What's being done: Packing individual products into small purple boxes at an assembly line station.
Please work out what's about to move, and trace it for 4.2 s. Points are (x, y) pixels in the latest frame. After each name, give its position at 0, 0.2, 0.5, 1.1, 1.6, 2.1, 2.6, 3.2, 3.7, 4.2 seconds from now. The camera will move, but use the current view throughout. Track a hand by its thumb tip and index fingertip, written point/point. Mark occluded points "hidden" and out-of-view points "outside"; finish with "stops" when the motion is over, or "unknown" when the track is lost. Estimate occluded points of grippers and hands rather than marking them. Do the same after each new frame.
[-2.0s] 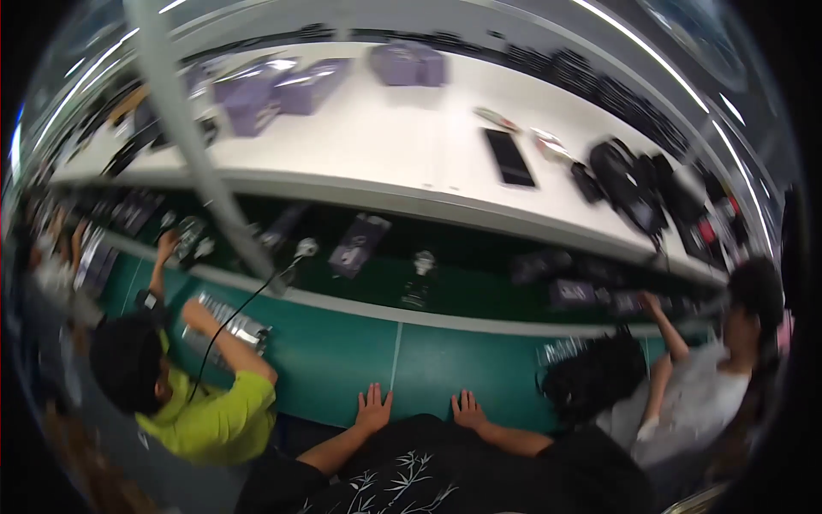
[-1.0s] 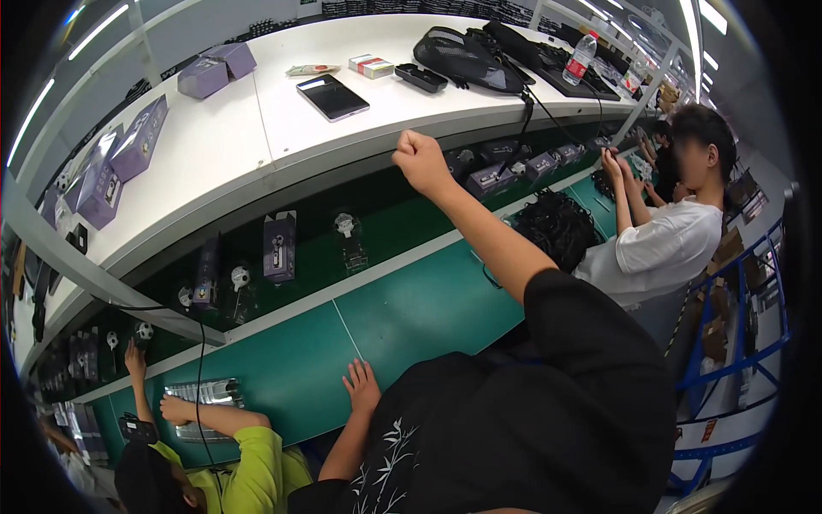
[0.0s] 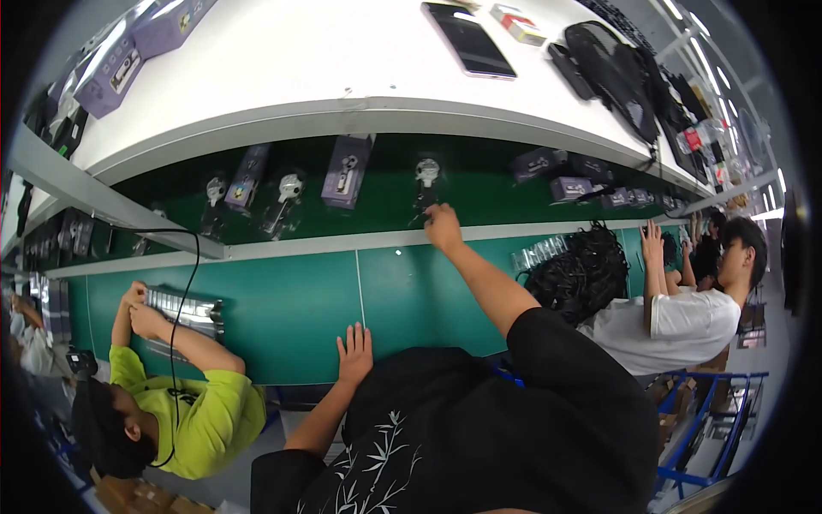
purple product box: (345, 171) (345, 171) (333, 188) (389, 214) (360, 300) (382, 266) (444, 170) (451, 180) stops
soccer-ball fan in clear tray: (426, 189) (429, 180) (443, 188) (471, 205) (415, 225) (438, 229) (506, 179) (522, 183) stops
purple product box: (248, 177) (248, 177) (248, 177) (248, 177) (248, 177) (248, 177) (285, 176) (267, 256) (260, 315) (336, 271)
soccer-ball fan in clear tray: (284, 203) (284, 203) (284, 203) (284, 203) (284, 203) (284, 203) (284, 203) (322, 203) (316, 267) (378, 255)
left hand: (367, 347)/(362, 328) (376, 345)/(362, 322) (370, 227)/(357, 212) (403, 249)/(387, 228) (382, 324)/(359, 304) (381, 291)/(361, 269) (310, 194)/(295, 183) (300, 312)/(276, 288) (299, 347)/(288, 325) (311, 332)/(296, 303)
right hand: (429, 222)/(429, 206) (431, 193)/(436, 182) (430, 201)/(436, 193) (478, 194)/(468, 193) (416, 222)/(414, 218) (431, 234)/(430, 236) (474, 173)/(470, 171) (360, 200)/(352, 194) (385, 253)/(389, 239) (415, 250)/(412, 237)

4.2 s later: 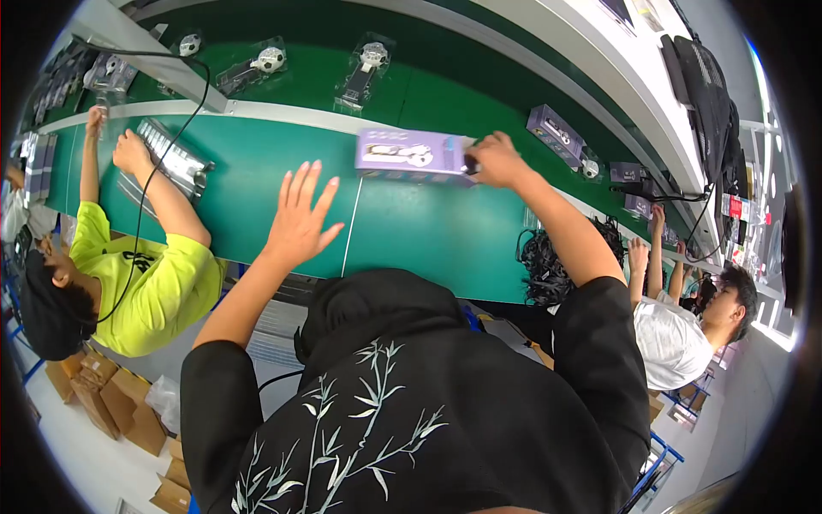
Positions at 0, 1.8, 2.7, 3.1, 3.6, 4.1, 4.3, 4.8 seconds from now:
purple product box: (414, 157) (536, 147) stops
soccer-ball fan in clear tray: (473, 159) (570, 161) stops
soccer-ball fan in clear tray: (363, 71) (438, 193) (426, 194) (425, 193) (428, 196) (389, 156) (408, 140) (504, 126)
soccer-ball fan in clear tray: (253, 68) (253, 68) (325, 176) (297, 147) stops
purple product box: hidden hidden hidden hidden outside (310, 188) (331, 177) (462, 104)
left hand: (336, 220)/(337, 179) (318, 150)/(320, 124) (325, 214)/(303, 188) unknown
right hand: (473, 174)/(474, 160) (443, 211)/(444, 196) (434, 208)/(439, 195) (435, 203)/(438, 188) (430, 219)/(438, 200) (414, 172)/(407, 148) (394, 167)/(389, 154) (450, 105)/(447, 102)

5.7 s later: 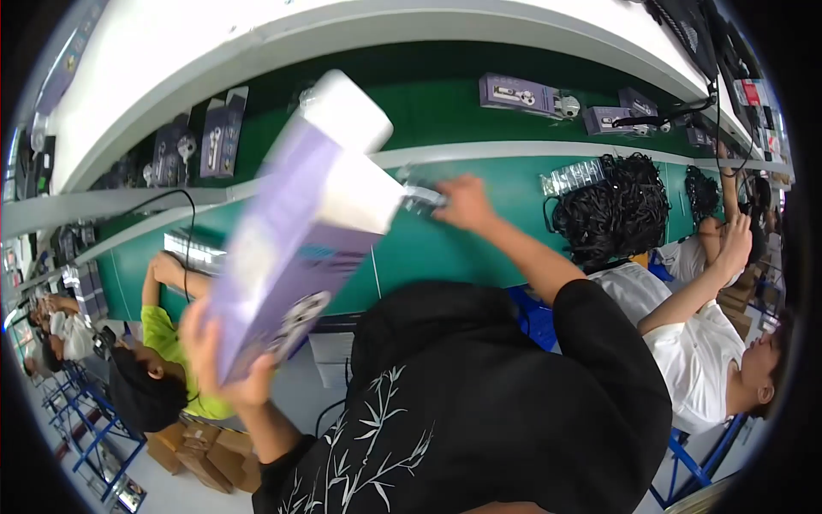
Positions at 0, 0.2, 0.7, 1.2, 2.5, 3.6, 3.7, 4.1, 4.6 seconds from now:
soccer-ball fan in clear tray: (426, 197) (444, 170) (483, 150) (505, 139) (517, 129) stops
purple product box: (302, 238) (339, 257) (419, 166) (469, 107) (485, 109) stops
soccer-ball fan in clear tray: (299, 125) (299, 125) (299, 125) (299, 125) (405, 159) (442, 93) (459, 94) stops
purple product box: (222, 134) (222, 134) (222, 134) (222, 134) (319, 182) (402, 95) (403, 100) (439, 89) (439, 89)
purple product box: (168, 152) (168, 152) (168, 152) (168, 152) (168, 152) (204, 148) (214, 137) (222, 146) (284, 251)
soccer-ball fan in clear tray: (185, 157) (185, 157) (185, 157) (185, 157) (185, 157) (185, 157) (185, 157) (210, 173) (254, 180)
left hand: (265, 342)/(220, 308) (312, 296)/(298, 270) (317, 252)/(301, 237) (313, 260)/(312, 257) (297, 218)/(282, 187) (222, 165)/(210, 157) (222, 159)/(210, 152) (232, 170)/(212, 161) (282, 285)/(255, 268)
right hand: (440, 210)/(439, 189) (478, 186)/(474, 154) (477, 159)/(469, 151) (455, 135)/(446, 122) (416, 178)/(424, 164) (392, 108)/(379, 102) (366, 113)/(354, 111) (259, 146)/(254, 150) (307, 171)/(307, 157)

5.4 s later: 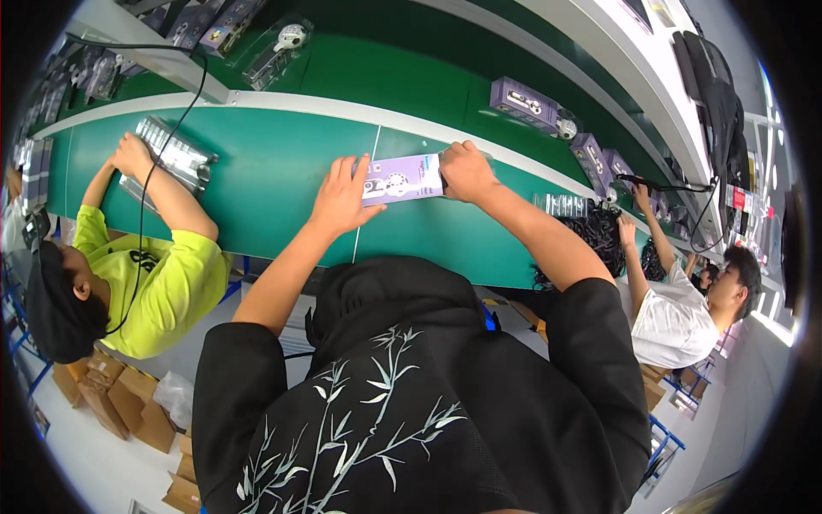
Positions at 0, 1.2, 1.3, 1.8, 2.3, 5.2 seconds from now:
purple product box: (401, 180) (515, 133) stops
soccer-ball fan in clear tray: (448, 173) (562, 160) (562, 160) (562, 160) hidden hidden
left hand: (370, 202)/(364, 157) (451, 336)/(508, 282) (471, 331)/(534, 271) (342, 181)/(313, 155) (320, 214)/(292, 185) (284, 223)/(259, 194)
right hand: (450, 176)/(450, 165) (408, 234)/(409, 233) (399, 230)/(397, 226) outside/(621, 4) outside (648, 329)/(654, 320)

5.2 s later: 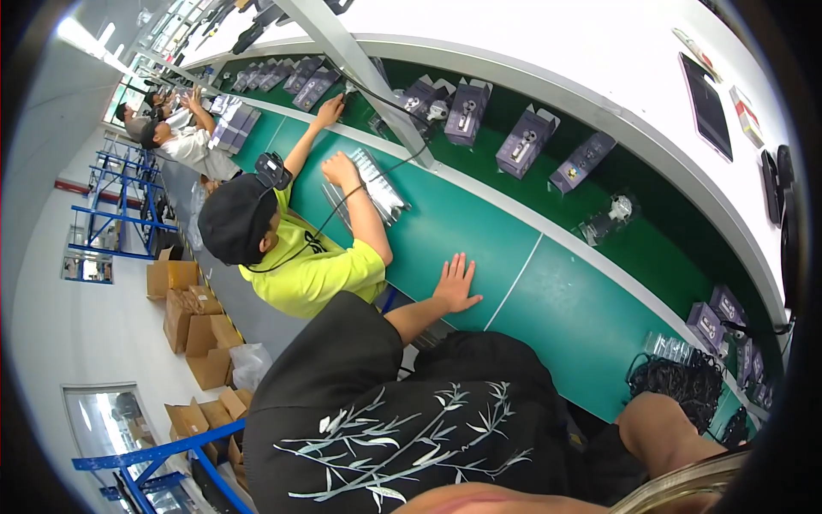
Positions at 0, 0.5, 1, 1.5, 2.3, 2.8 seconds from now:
soccer-ball fan in clear tray: (608, 218) (608, 218) (599, 249) (616, 256) (647, 270) (645, 305)
purple product box: (582, 162) (582, 162) (596, 191) (607, 218) (614, 240) (608, 269)
left hand: (473, 295)/(463, 260) (475, 293)/(462, 261) (563, 217)/(559, 194) (582, 226)/(592, 198) (568, 247)/(592, 223) (552, 264)/(582, 243)

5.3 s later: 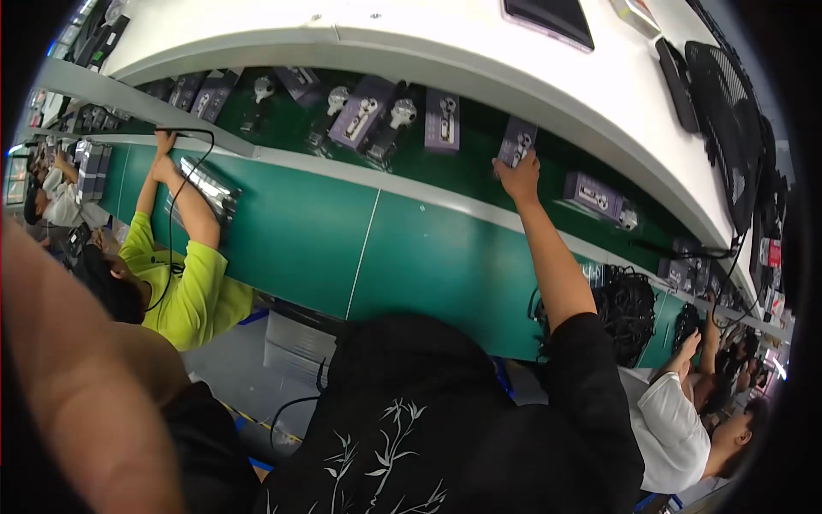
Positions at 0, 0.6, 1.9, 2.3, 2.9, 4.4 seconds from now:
purple product box: (516, 144) (322, 182) (538, 203) (538, 205) (559, 208) (559, 208)
soccer-ball fan in clear tray: (392, 126) (392, 126) (574, 218) hidden hidden hidden
purple product box: (442, 120) (442, 120) (486, 178) (485, 188) (484, 202) (455, 151)
purple product box: (361, 112) (361, 112) (361, 112) (361, 112) (361, 112) (311, 240)
soccer-ball fan in clear tray: (327, 118) (327, 118) (327, 118) (327, 118) (327, 118) (356, 163)
left hand: (90, 283)/(70, 221) (357, 237)/(337, 214) (478, 165)/(467, 144) (484, 159)/(490, 147) (479, 210)/(484, 196) (305, 270)/(289, 234)
right hand: (500, 161)/(524, 147) (389, 256)/(385, 228) (571, 212)/(575, 197) (567, 210)/(570, 195) (480, 198)/(488, 198) (409, 170)/(401, 157)

